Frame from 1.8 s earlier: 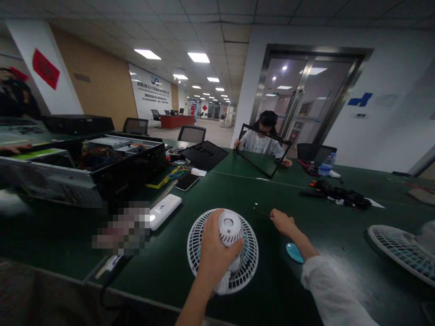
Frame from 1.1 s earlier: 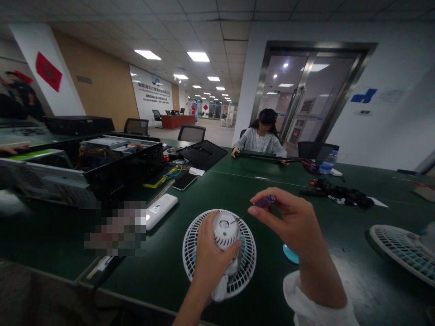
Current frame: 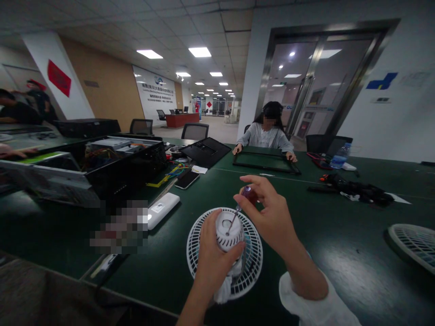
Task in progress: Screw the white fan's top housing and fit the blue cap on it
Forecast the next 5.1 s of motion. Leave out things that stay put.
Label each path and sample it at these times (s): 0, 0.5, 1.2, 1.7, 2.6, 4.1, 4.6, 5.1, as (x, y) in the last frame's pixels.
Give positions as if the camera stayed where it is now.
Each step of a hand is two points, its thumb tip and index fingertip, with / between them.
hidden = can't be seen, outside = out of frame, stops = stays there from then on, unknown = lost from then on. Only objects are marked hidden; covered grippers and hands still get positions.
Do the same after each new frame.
purple-handled screwdriver: (241, 203) (239, 206) (239, 209) stops
right hand: (236, 196)/(236, 186) (246, 199)/(235, 178) (245, 198)/(234, 184) (247, 199)/(233, 187) (241, 200)/(232, 186) (244, 203)/(229, 184) (237, 205)/(228, 190) (244, 205)/(228, 185)

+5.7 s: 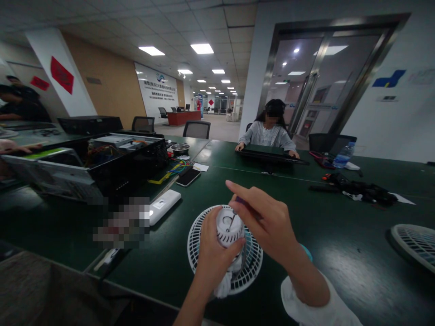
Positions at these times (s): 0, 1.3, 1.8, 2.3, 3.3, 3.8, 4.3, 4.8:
purple-handled screwdriver: (235, 215) (248, 204) (249, 203) (248, 206) (247, 207) (247, 202) (247, 203) (248, 207)
left hand: (238, 237)/(223, 208) (247, 233)/(228, 203) unknown
right hand: (238, 204)/(225, 181) (251, 191)/(245, 178) (259, 195)/(241, 174) (245, 197)/(241, 189) (251, 194)/(243, 184) (251, 193)/(240, 178) (251, 195)/(240, 179) (246, 197)/(238, 186)

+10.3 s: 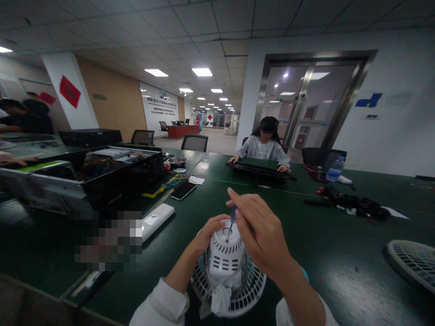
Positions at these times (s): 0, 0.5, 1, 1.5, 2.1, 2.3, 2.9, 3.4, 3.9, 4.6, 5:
right hand: (238, 212)/(225, 193) (236, 214)/(223, 195) (235, 213)/(223, 198) (230, 214)/(224, 200) (232, 215)/(221, 197) (231, 214)/(223, 201) (234, 213)/(226, 194) (235, 214)/(224, 197) (233, 215)/(225, 202) (232, 211)/(231, 207) (237, 211)/(229, 201)

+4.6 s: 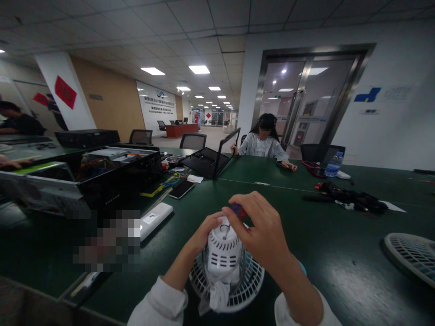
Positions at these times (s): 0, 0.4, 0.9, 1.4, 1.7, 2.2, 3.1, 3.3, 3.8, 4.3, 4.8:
right hand: (227, 207)/(226, 203) (232, 208)/(224, 198) (231, 207)/(232, 208) (230, 208)/(227, 198) (231, 210)/(223, 195) (229, 210)/(224, 197) (235, 207)/(225, 192) (231, 207)/(231, 199) (235, 206)/(230, 194) (234, 208)/(227, 192) (235, 203)/(240, 208)

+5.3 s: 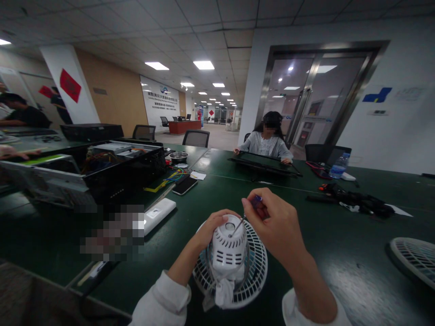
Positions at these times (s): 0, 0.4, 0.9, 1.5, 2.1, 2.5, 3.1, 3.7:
purple-handled screwdriver: (248, 212) (248, 218) (250, 221) (251, 220) (276, 200) (279, 213) (277, 234) hidden
left hand: (228, 219)/(238, 218) (229, 218)/(239, 218) (229, 218)/(239, 218) (229, 218)/(239, 219) (229, 219)/(239, 219) (229, 218)/(239, 219) (229, 218)/(239, 220) (225, 210)/(238, 213)
right hand: (247, 201)/(249, 205) (251, 208)/(244, 207) (255, 211)/(248, 212) (258, 211)/(251, 213) (278, 196)/(277, 199) (278, 210)/(281, 210) (298, 262)/(288, 259) (252, 228)/(243, 225)

